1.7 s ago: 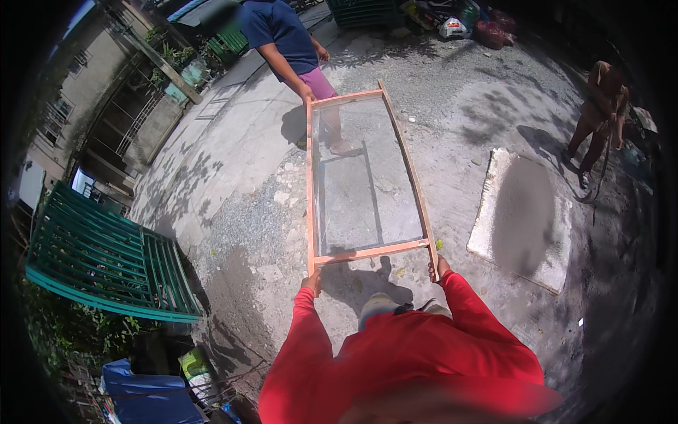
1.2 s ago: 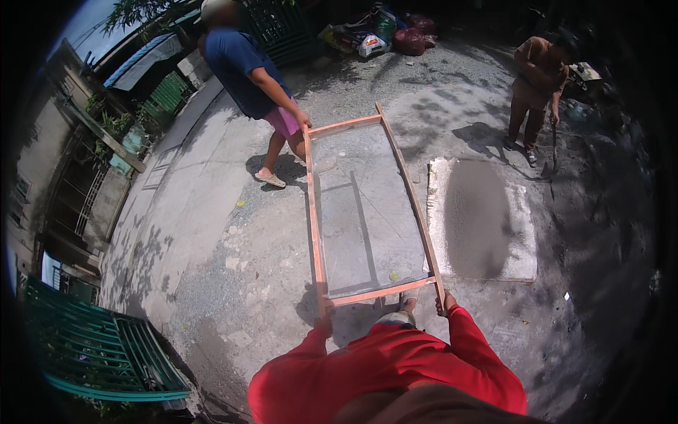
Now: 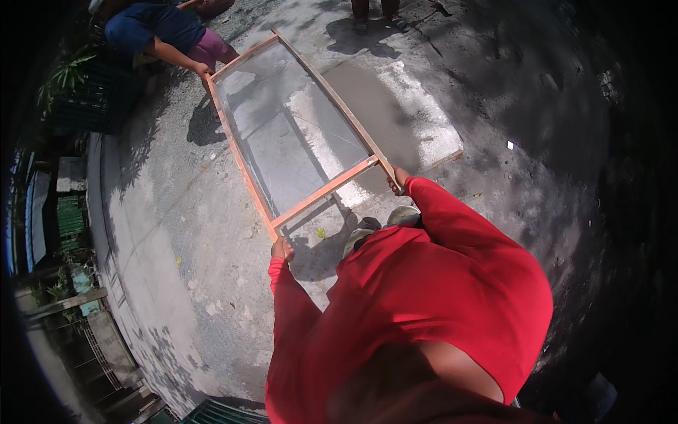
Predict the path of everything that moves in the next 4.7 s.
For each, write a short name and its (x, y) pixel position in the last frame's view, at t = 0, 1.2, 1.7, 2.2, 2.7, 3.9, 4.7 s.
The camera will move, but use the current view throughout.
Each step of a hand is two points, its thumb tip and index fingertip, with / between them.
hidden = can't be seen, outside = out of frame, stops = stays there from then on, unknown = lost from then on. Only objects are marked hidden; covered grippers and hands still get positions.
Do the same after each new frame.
wooden-framed mesh sieve: (291, 125) (351, 75) (342, 89) (350, 82) (351, 81) (349, 92) (345, 90)
left hand: (284, 237)/(284, 240) (334, 186)/(335, 190) (325, 201)/(326, 205) (331, 190)/(331, 196) (328, 182)/(328, 188) (333, 204)/(333, 207) (322, 204)/(322, 209)
right hand: (391, 166)/(390, 179) (446, 131)/(444, 143) (437, 147)/(435, 161) (439, 145)/(438, 156) (434, 143)/(433, 155) (441, 154)/(437, 166) (430, 159)/(428, 169)

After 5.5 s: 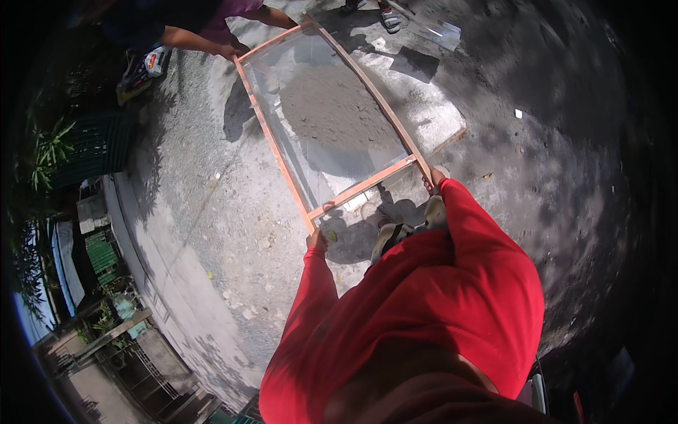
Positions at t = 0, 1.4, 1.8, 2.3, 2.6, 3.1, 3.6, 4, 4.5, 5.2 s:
right hand: (427, 164)/(426, 178) (425, 155)/(423, 170) (422, 156)/(420, 172) (421, 161)/(420, 173) (427, 157)/(426, 170) (427, 156)/(426, 169) (424, 149)/(423, 163) (427, 147)/(427, 161) (425, 145)/(424, 159) (425, 144)/(423, 158)

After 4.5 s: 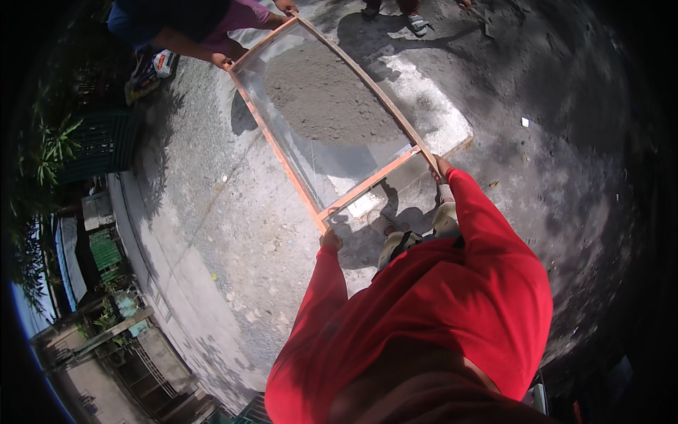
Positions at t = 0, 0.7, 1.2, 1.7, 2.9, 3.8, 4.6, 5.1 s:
wooden-framed mesh sieve: (322, 109) (320, 108) (320, 108) (321, 109) (322, 108) (308, 110) (308, 105) (313, 103)
right hand: (433, 153)/(431, 167) (432, 152)/(430, 166) (432, 151)/(431, 165) (433, 151)/(433, 166) (436, 147)/(437, 162) (438, 162)/(437, 178) (436, 157)/(443, 171) (443, 173)/(444, 172)

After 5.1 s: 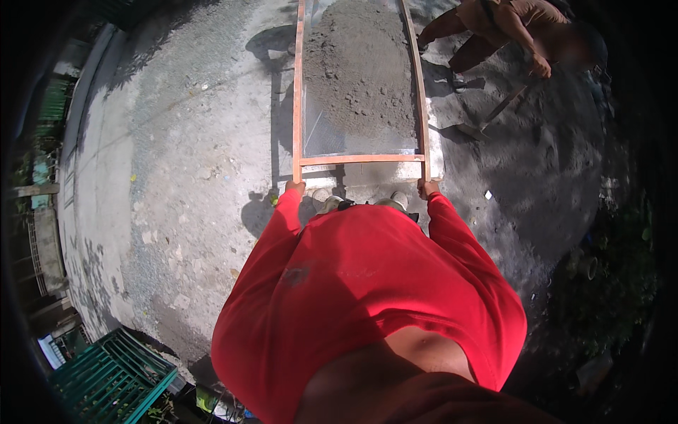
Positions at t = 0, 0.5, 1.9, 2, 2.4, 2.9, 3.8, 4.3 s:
wooden-framed mesh sieve: (358, 64) (353, 55) (360, 61) (357, 59) (359, 79) (363, 91) stops
left hand: (303, 183)/(301, 186) (302, 170)/(300, 175) (304, 176)/(303, 179) (299, 153)/(299, 156) (305, 189)/(303, 192) (296, 141)/(295, 143) (291, 133)/(290, 136) (308, 204)/(308, 205)
right hand: (418, 184)/(418, 184) (417, 169)/(417, 170) (423, 173)/(423, 175) (425, 149)/(424, 151) (421, 189)/(420, 190) (427, 137)/(429, 140) (426, 133)/(429, 135) (424, 203)/(423, 206)

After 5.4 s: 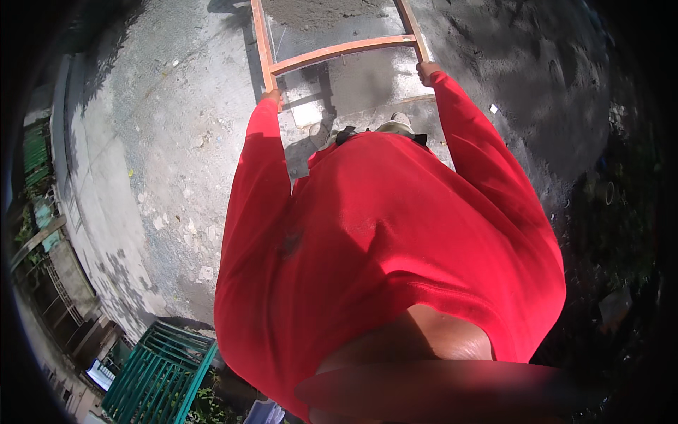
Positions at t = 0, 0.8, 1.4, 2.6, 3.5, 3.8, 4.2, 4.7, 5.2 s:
wooden-framed mesh sieve: (331, 11) (330, 2) (334, 12) outside outside outside outside (332, 4) outside
left hand: (280, 92)/(279, 95) (287, 109)/(286, 111) (298, 140)/(298, 141) (267, 69)/(268, 72) (266, 62)/(266, 65) (292, 126)/(292, 129) (277, 85)/(278, 89) (299, 136)/(299, 138) (255, 65)/(255, 68)
right hand: (417, 67)/(418, 68) (418, 85)/(419, 88) (424, 121)/(423, 124) (415, 43)/(417, 43) (413, 35)/(416, 35) (419, 105)/(419, 108) (413, 65)/(415, 65) (424, 116)/(424, 118) (410, 37)/(414, 37)

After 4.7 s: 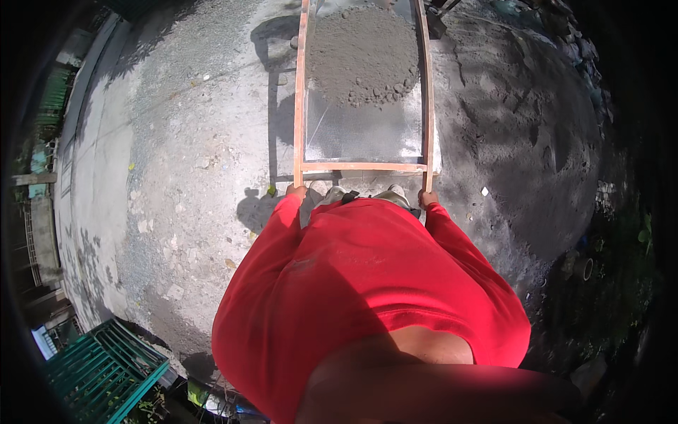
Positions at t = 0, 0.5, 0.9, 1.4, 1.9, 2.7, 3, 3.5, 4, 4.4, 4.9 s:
wooden-framed mesh sieve: (364, 70) (361, 44) (364, 85) (362, 74) (365, 88) (365, 89) (342, 75) (366, 91) (359, 78) (363, 73) (359, 62)
left hand: (304, 187)/(303, 188) (283, 108)/(282, 111) (303, 196)/(302, 197) (292, 125)/(291, 128) (301, 169)/(300, 170) (301, 180)/(299, 182) (287, 104)/(285, 107) (302, 188)/(302, 189) (290, 129)/(289, 132) (302, 181)/(301, 182) (297, 153)/(296, 155)
right hand: (421, 191)/(420, 194) (424, 116)/(428, 117) (421, 200)/(420, 204) (428, 132)/(430, 133) (424, 173)/(424, 176) (421, 186)/(420, 190) (428, 110)/(430, 111) (424, 192)/(422, 195) (423, 135)/(424, 136) (421, 186)/(419, 187) (419, 158)/(419, 160)

